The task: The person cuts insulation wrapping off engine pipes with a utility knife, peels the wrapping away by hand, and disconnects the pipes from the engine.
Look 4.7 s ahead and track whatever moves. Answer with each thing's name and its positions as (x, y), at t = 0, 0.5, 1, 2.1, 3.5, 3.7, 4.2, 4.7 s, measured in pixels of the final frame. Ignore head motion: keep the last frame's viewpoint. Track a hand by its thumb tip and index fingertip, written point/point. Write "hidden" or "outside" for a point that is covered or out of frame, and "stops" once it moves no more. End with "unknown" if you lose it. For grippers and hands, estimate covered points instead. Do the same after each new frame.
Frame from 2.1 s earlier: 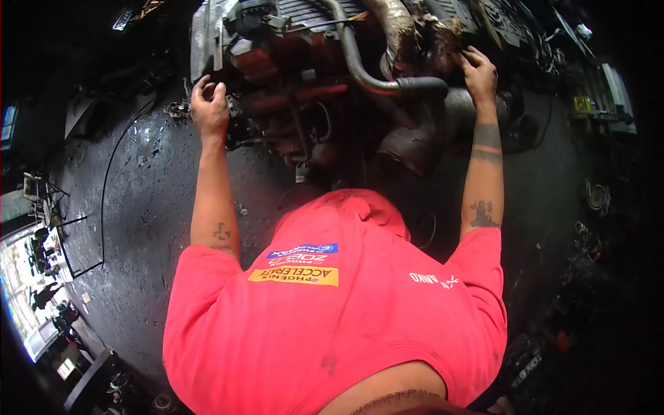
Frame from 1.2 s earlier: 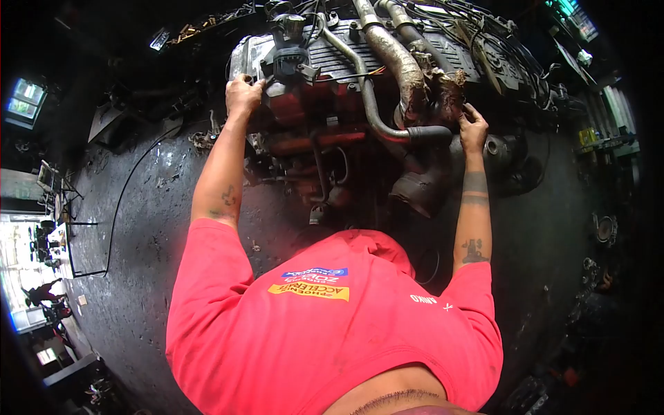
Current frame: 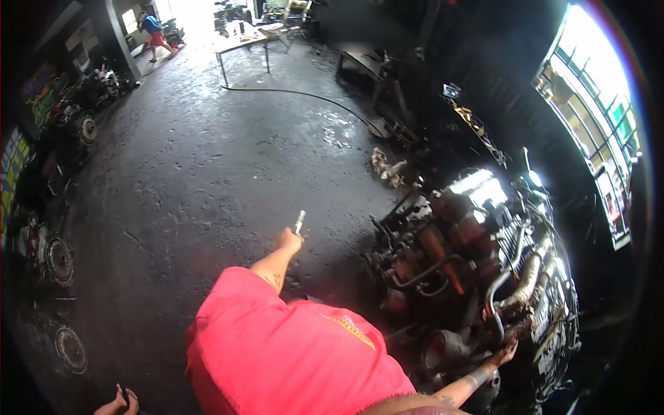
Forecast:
metal utility knife: (300, 223) (267, 247) (302, 276) (492, 305) (505, 324) (509, 322) (513, 313) (516, 312)
left hand: (298, 232)/(290, 231) (266, 254)/(259, 254) (302, 287)/(293, 283) (476, 316)/(484, 301) (492, 334)/(495, 321) (497, 331)/(500, 319) (505, 320)/(506, 307) (509, 320)/(509, 306)
right hand: (513, 337)/(515, 333) (512, 332)/(517, 329) (505, 326)/(515, 322) (498, 331)/(514, 330) (502, 338)/(510, 327) stops

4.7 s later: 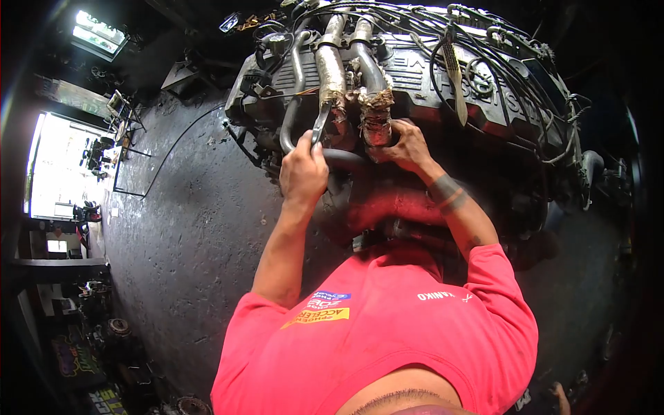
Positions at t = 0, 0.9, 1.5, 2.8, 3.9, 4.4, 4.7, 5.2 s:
metal utility knife: (320, 124) (328, 95) (312, 106) (323, 100) (319, 96) stops
left hand: (316, 141)/(308, 129) (324, 114)/(314, 102) (302, 128)/(291, 117) (324, 107)/(313, 99) (315, 107)/(308, 93) (314, 111)/(308, 97) (313, 111)/(307, 98) (317, 105)/(309, 91)

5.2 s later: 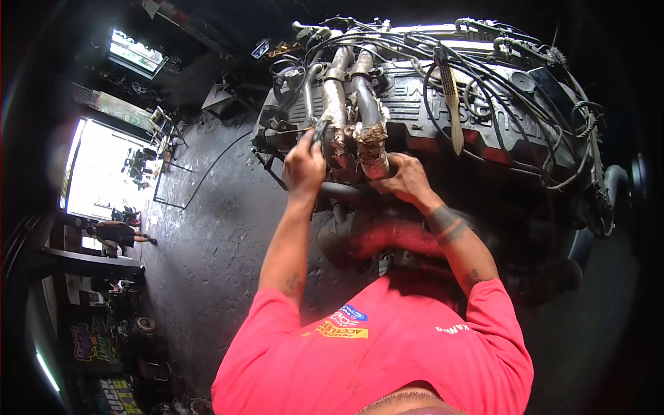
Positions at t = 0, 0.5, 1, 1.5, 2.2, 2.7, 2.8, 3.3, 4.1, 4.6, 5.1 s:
metal utility knife: (320, 131) (320, 128) (311, 122) (317, 126) (318, 125) (318, 122) (316, 120) (312, 118) stops
left hand: (315, 142)/(309, 129) (317, 138)/(311, 127) (306, 132)/(304, 119) (314, 134)/(310, 123) (314, 135)/(309, 124) (315, 126)/(309, 115) (312, 125)/(308, 114) (309, 130)/(303, 132) (308, 127)/(301, 118) (308, 128)/(299, 125) (307, 125)/(297, 123)

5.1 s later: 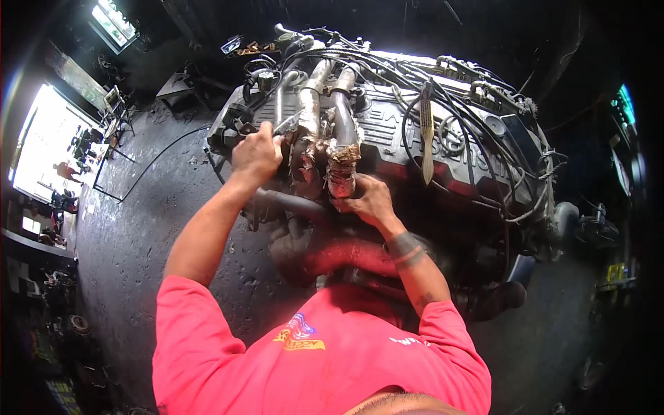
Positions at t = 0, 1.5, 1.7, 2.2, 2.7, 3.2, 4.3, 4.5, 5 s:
metal utility knife: (286, 124) (296, 116) (300, 110) (297, 105) (293, 101) (297, 122) (291, 115) (299, 98) (292, 96)
left hand: (281, 132)/(269, 128) (287, 126)/(278, 120) (295, 125)/(285, 116) (285, 117)/(281, 108) (279, 112)/(278, 104) (296, 128)/(285, 125) (289, 129)/(286, 121) (299, 123)/(298, 121) (288, 122)/(284, 119)

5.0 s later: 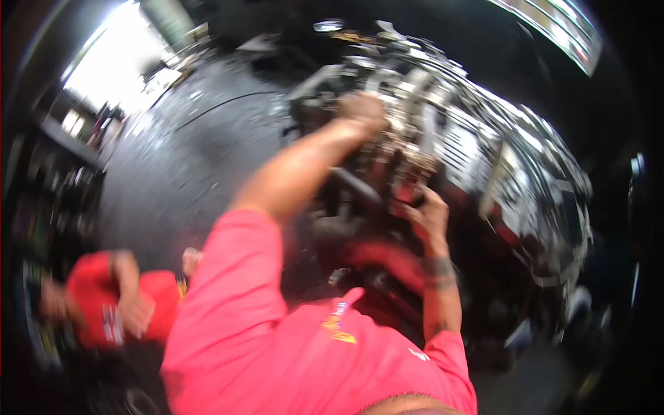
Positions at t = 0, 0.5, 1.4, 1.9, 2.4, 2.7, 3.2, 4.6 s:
metal utility knife: (389, 91) (383, 87) (375, 112) (376, 109) (383, 94) (391, 85) (381, 102) (384, 97)
left hand: (378, 113)/(374, 109) (374, 83)/(370, 76) (366, 118)/(364, 111) (365, 111)/(363, 105) (365, 93)/(367, 88) (373, 76)/(373, 73) (368, 107)/(363, 99) (377, 99)/(369, 91)

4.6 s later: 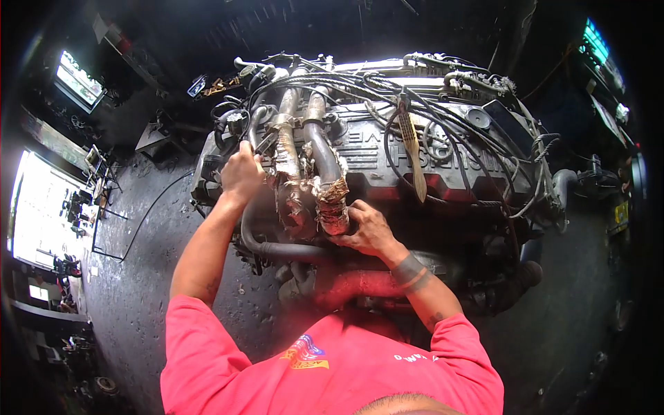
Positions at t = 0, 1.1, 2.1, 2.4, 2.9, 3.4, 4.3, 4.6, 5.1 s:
metal utility knife: (264, 145) (255, 162) (234, 258) (237, 257) (236, 232) (240, 234) (284, 223) (273, 227) (276, 222)
left hand: (258, 152)/(248, 149) (250, 163)/(246, 167) (233, 275)/(226, 267) (229, 275)/(220, 262) (216, 244)/(216, 231) (220, 240)/(221, 227) (263, 224)/(273, 216) (265, 230)/(269, 222) (264, 219)/(272, 210)
right hand: (335, 236)/(340, 210) (337, 238)/(341, 211) (331, 238)/(337, 215) (332, 236)/(339, 213) (346, 225)/(357, 212) (347, 241)/(352, 234) (360, 231)/(365, 225) (368, 226)/(372, 221) (375, 222)/(377, 219)

